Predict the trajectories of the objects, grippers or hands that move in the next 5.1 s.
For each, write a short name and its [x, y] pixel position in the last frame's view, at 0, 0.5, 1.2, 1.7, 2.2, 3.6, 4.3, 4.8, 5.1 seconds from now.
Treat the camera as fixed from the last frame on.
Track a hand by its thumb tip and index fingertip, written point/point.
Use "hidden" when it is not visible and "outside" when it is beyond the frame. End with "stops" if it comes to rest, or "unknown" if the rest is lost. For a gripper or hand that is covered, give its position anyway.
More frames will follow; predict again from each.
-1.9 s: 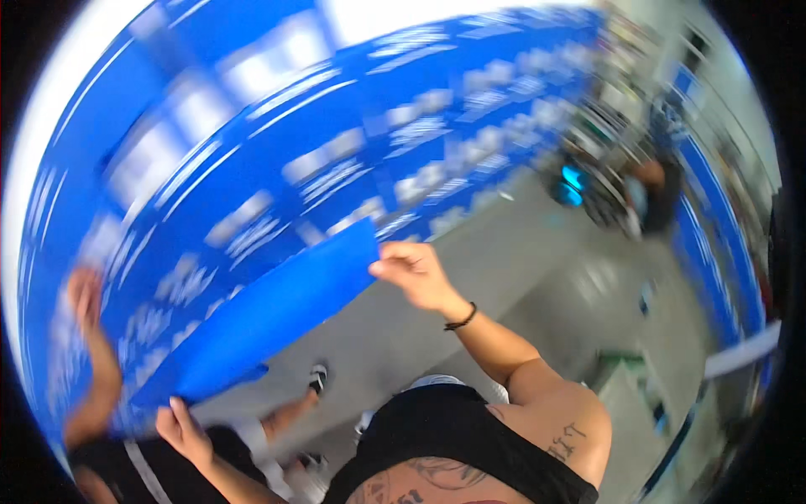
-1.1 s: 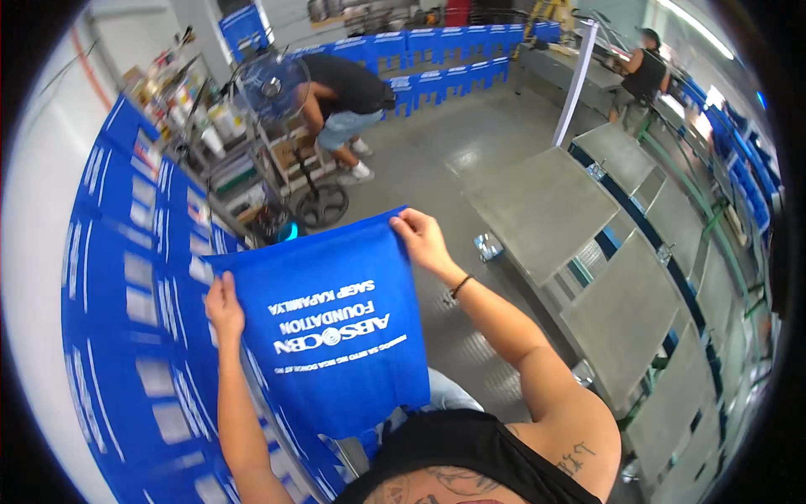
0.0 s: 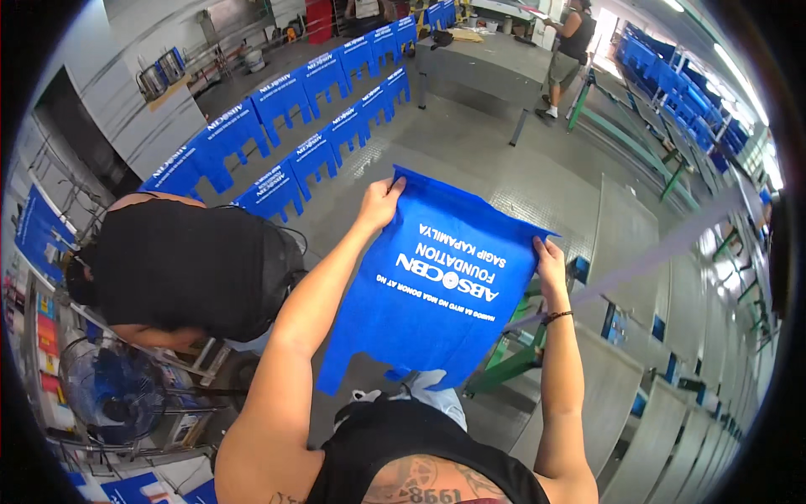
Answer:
blue printed tote bag: [435, 280] [436, 104] [346, 64] [326, 59] [330, 26] [291, 43] [293, 57] [292, 60] [279, 60]
left hand: [401, 179]/[398, 191] [394, 140]/[400, 144] [318, 113]/[321, 120] [296, 111]/[297, 113] [308, 63]/[303, 61] [266, 54]/[264, 52] [266, 69]/[264, 69] stops
right hand: [535, 235]/[526, 239] [488, 120]/[484, 129] [388, 82]/[388, 89] [351, 66]/[353, 73] [365, 41]/[364, 41] [315, 31]/[311, 30] [311, 47]/[307, 46] [317, 50]/[313, 50] [309, 53]/[305, 53]

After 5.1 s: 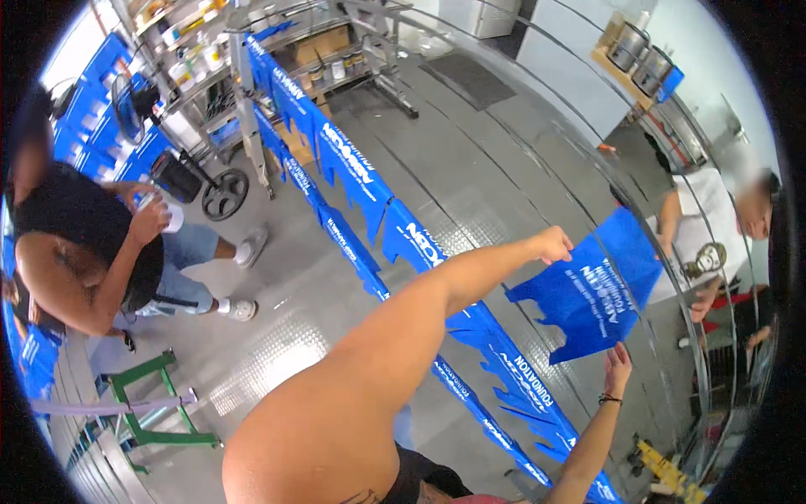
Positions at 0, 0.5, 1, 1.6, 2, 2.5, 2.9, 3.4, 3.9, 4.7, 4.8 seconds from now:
blue printed tote bag: [592, 287] [451, 8] [451, 8] [451, 8] [451, 8] [451, 8] hidden hidden hidden hidden hidden
blue printed tote bag: [262, 68] [262, 68] [262, 68] [262, 68] [262, 68] [262, 68] [262, 68] [279, 67] [272, 60] [284, 13] [287, 9]
left hand: [570, 263]/[573, 252] [297, 208]/[301, 203] [234, 221]/[237, 210] [251, 161]/[252, 151] [259, 82]/[260, 77] [253, 95]/[256, 93] [250, 97]/[252, 93] [263, 35]/[262, 39] [264, 34]/[265, 41] outside outside
right hand: [613, 353]/[619, 343] [446, 199]/[442, 187] [401, 149]/[398, 145] [313, 163]/[316, 156] [276, 130]/[288, 120] [258, 135]/[268, 131] [256, 149]/[267, 142] [268, 90]/[290, 87] [275, 74]/[280, 76] [313, 4]/[317, 5] outside

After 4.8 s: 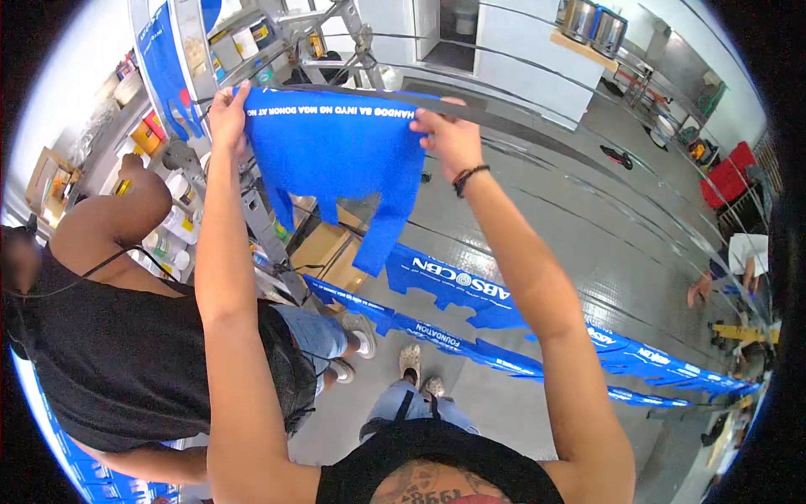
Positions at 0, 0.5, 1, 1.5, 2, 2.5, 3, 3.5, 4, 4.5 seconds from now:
blue printed tote bag: [334, 149] [379, 204] [421, 197] [432, 205] [425, 225] [423, 236] stops
left hand: [245, 83]/[239, 93] [324, 152]/[317, 145] [377, 136]/[385, 127] [383, 167]/[392, 162] [378, 198]/[392, 188] [381, 203]/[392, 192] [383, 199]/[387, 193] [370, 174]/[371, 168] [379, 254]/[374, 245] [391, 254]/[383, 250]
right hand: [416, 113]/[425, 107] [462, 198]/[466, 195] [482, 196]/[482, 196] [478, 211]/[481, 206] [466, 230]/[473, 217] [470, 234]/[477, 221] [466, 246]/[472, 232] [474, 245]/[472, 237] [545, 296]/[543, 290] [516, 330]/[531, 318]

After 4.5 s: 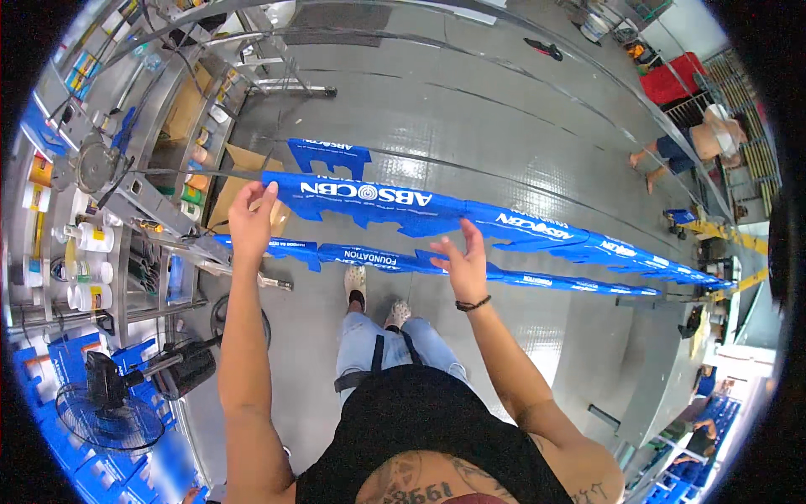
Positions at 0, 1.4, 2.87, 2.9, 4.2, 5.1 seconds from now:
blue printed tote bag: [365, 202] [423, 95] [416, 162] stops
blue printed tote bag: [526, 231] [526, 231] [526, 231] [526, 231] [511, 227] [543, 216]
left hand: [274, 187]/[267, 185] [369, 59]/[372, 58] [356, 98]/[345, 96] [358, 98]/[349, 96] [446, 214]/[437, 217] [428, 184]/[433, 184]
right hand: [446, 239]/[462, 221] [488, 99]/[489, 94] [486, 161]/[482, 151] [491, 162]/[486, 153] [559, 256]/[562, 246] [599, 250]/[594, 253]

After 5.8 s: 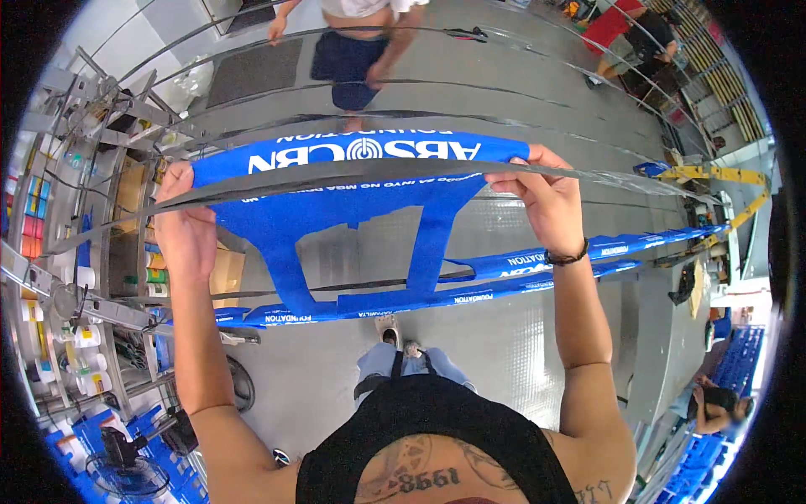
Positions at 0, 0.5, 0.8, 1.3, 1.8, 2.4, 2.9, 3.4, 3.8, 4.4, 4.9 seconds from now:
blue printed tote bag: [359, 183] [373, 118] [401, 140] [450, 212] [429, 185] [417, 195] [420, 191] [414, 195] [415, 206] stops
left hand: [182, 168]/[190, 164] [157, 111]/[178, 101] [196, 119]/[211, 111] [349, 195]/[351, 198] [372, 156]/[369, 161] [370, 180]/[366, 181] [371, 175]/[369, 177] [366, 179]/[361, 182] [337, 168]/[328, 171] [469, 304]/[456, 290] [465, 270]/[456, 276]
right hand: [516, 162]/[508, 155] [564, 112]/[554, 104] [575, 158]/[568, 151] [547, 206]/[541, 205] [486, 177]/[484, 169] [469, 193]/[469, 182] [469, 191]/[470, 181] [466, 193]/[471, 182] [482, 197]/[478, 194] [596, 243]/[593, 244] [566, 260]/[564, 253]

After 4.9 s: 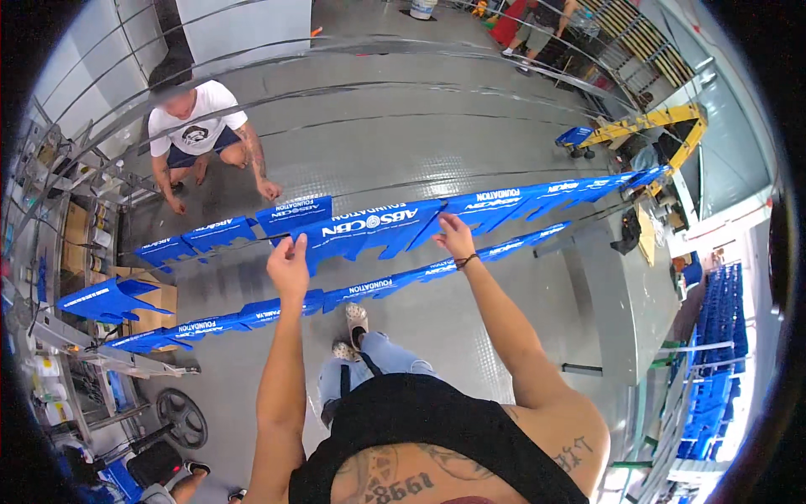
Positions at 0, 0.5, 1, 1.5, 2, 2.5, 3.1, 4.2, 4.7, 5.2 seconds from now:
blue printed tote bag: [371, 229] [339, 233] [341, 185] [329, 126] [347, 164] [366, 188] [346, 208] stops
blue printed tote bag: [489, 207] [489, 207] [489, 207] [489, 207] [489, 207] [489, 207] [489, 207] [479, 200] [532, 141] [594, 73]
left hand: [300, 237]/[297, 246] [249, 210]/[256, 219] [249, 139]/[251, 144] [276, 104]/[277, 108] [292, 138]/[294, 142] [311, 166]/[312, 170] [289, 175]/[280, 175] [396, 223]/[392, 223] [403, 137]/[405, 145] [439, 49]/[436, 48]
right hand: [440, 218]/[439, 213] [419, 195]/[423, 207] [380, 123]/[392, 128] [390, 101]/[389, 103] [393, 134]/[392, 127] [403, 166]/[404, 158] [457, 149]/[452, 146] [496, 208]/[491, 206] [535, 145]/[535, 151] [572, 92]/[573, 92]

